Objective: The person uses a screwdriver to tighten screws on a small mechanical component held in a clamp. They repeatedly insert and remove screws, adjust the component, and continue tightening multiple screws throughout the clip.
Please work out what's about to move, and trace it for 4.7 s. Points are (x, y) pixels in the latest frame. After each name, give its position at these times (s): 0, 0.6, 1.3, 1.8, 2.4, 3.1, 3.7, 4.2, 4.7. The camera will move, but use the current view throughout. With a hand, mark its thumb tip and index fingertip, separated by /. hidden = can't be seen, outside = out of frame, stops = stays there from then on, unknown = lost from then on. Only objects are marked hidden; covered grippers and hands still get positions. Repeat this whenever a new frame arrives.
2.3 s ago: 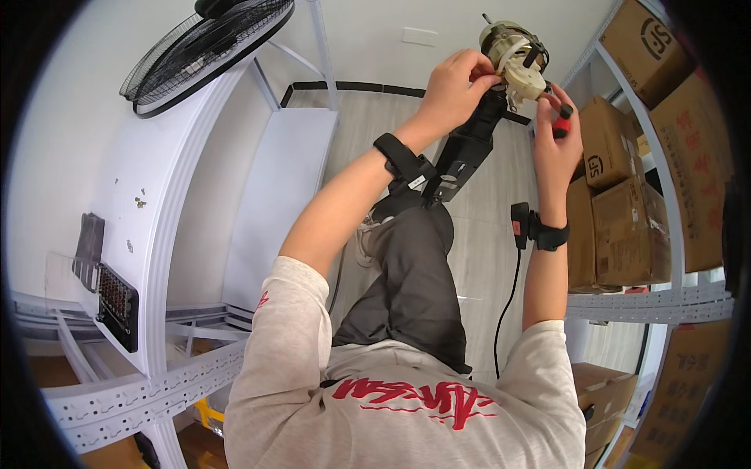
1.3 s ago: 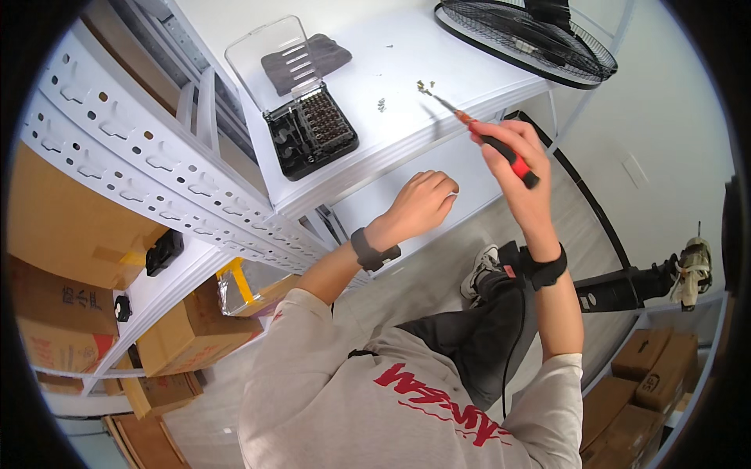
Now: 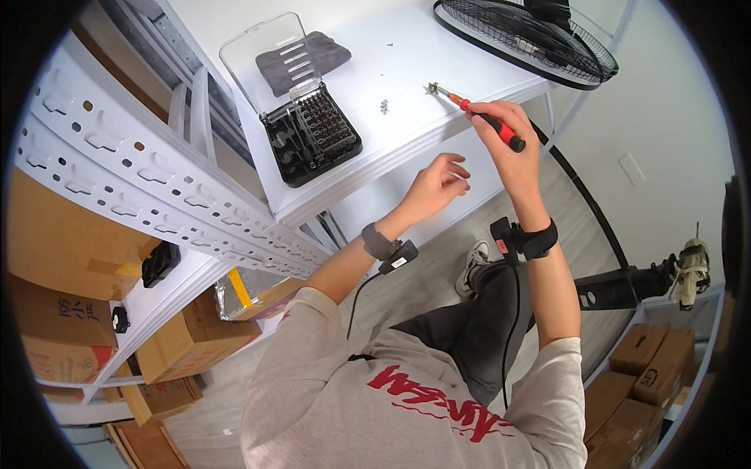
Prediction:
red and black screwdriver: (482, 116) (521, 153) (541, 182) (480, 107) (581, 245) (594, 331) (598, 352) (600, 345) (601, 346)
bunch of small brass screws: (433, 88) (473, 117) hidden hidden (540, 210) (578, 291) (580, 301) stops
left hand: (462, 184)/(464, 161) (468, 159)/(479, 127) (477, 167)/(484, 163) (460, 178)/(467, 171) (542, 196)/(552, 198) (583, 282)/(588, 285) (587, 291)/(592, 299) (588, 295)/(595, 299) (589, 288)/(598, 294)
right hand: (478, 122)/(473, 110) (521, 162)/(516, 148) (538, 187)/(536, 176) (479, 116)/(473, 98) (578, 250)/(579, 238) (591, 334)/(596, 327) (596, 355)/(600, 348) stops

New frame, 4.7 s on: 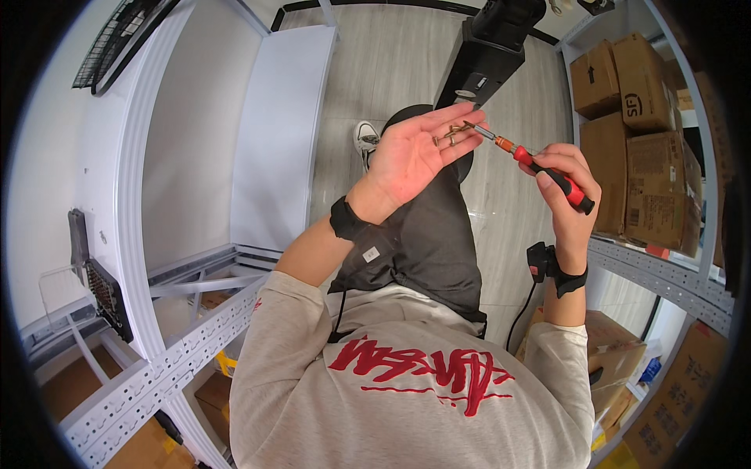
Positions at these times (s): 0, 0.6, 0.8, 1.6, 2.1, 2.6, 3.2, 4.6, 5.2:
red and black screwdriver: (535, 164) (535, 167) (531, 163) (527, 171) (533, 173) (539, 170) (514, 138) (609, 106) (603, 94)
left hand: (439, 116)/(471, 106) (434, 113)/(464, 105) (439, 117)/(467, 108) (444, 125)/(464, 117) (449, 131)/(459, 130) (464, 132)/(469, 132) (463, 67)/(468, 73) outside outside
right hand: (539, 177)/(536, 162) (540, 178)/(536, 164) (537, 172)/(532, 160) (532, 179)/(528, 166) (539, 181)/(534, 168) (542, 178)/(544, 164) (520, 156)/(517, 135) (609, 134)/(616, 106) (604, 113)/(611, 88)

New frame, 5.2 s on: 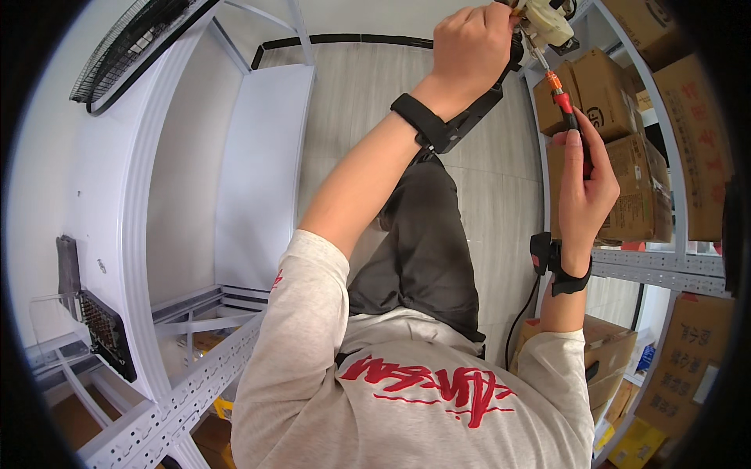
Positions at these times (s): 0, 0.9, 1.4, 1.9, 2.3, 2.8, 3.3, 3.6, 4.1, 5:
red and black screwdriver: (569, 117) (562, 100) (570, 100) (574, 100) (577, 96) stops
left hand: (507, 20)/(502, 12) (517, 26)/(509, 23) (513, 32)/(509, 39) (522, 36)/(515, 34) (525, 35)/(519, 31) (523, 33)/(517, 28) (524, 32)/(517, 29) (522, 31)/(516, 27) stops
right hand: (571, 133)/(575, 112) (559, 114)/(571, 93) (570, 115)/(576, 102) (575, 121)/(582, 102) (585, 107)/(588, 92) (574, 111)/(591, 100) (571, 112)/(587, 102) (578, 110)/(594, 94) (576, 115)/(590, 106) (573, 109)/(590, 118)

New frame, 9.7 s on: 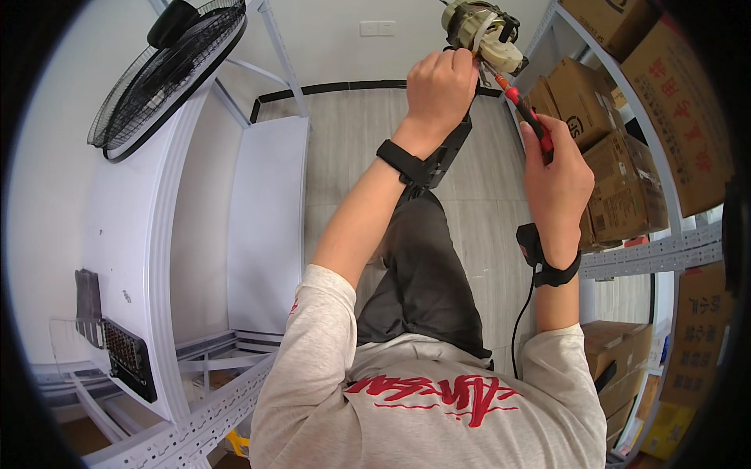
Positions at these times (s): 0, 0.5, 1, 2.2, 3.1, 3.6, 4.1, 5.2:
red and black screwdriver: (521, 107) (516, 107) (518, 106) hidden (420, 201) (426, 210) (429, 210) (444, 211)
left hand: (472, 64)/(464, 64) (471, 63)/(463, 63) (470, 63)/(464, 64) (453, 58)/(448, 52) (361, 182)/(371, 184) (381, 194)/(382, 190) (385, 199)/(388, 193) (399, 195)/(400, 198)
right hand: (524, 124)/(540, 123) (521, 128)/(537, 129) (518, 129)/(538, 127) (530, 154)/(543, 147) (428, 207)/(438, 202) (434, 217)/(443, 213) (437, 217)/(447, 214) (454, 215)/(460, 211)

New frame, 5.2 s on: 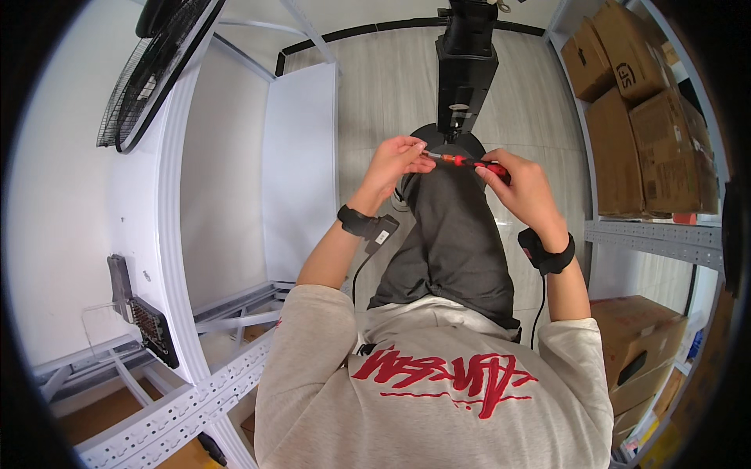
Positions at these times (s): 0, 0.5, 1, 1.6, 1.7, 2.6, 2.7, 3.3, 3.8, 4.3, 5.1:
red and black screwdriver: (469, 163) (490, 160) (564, 119) (585, 97) (586, 91) (559, 49) (561, 50) (557, 44) (566, 39) (566, 34) (570, 40)
left hand: (422, 143)/(425, 146) (421, 119)/(430, 125) (425, 65)/(432, 76) outside/(520, 27) outside/(522, 25) outside/(514, 27) outside/(515, 28) outside/(517, 30) outside/(507, 31) (468, 5)/(459, 29) outside
right hand: (481, 169)/(490, 164) (503, 171)/(504, 167) (573, 149)/(571, 135) (594, 128)/(591, 118) (594, 122)/(592, 112) (561, 77)/(572, 74) (562, 79)/(573, 75) (555, 70)/(571, 74) (563, 59)/(575, 78) (564, 57)/(577, 78) (571, 63)/(588, 79)

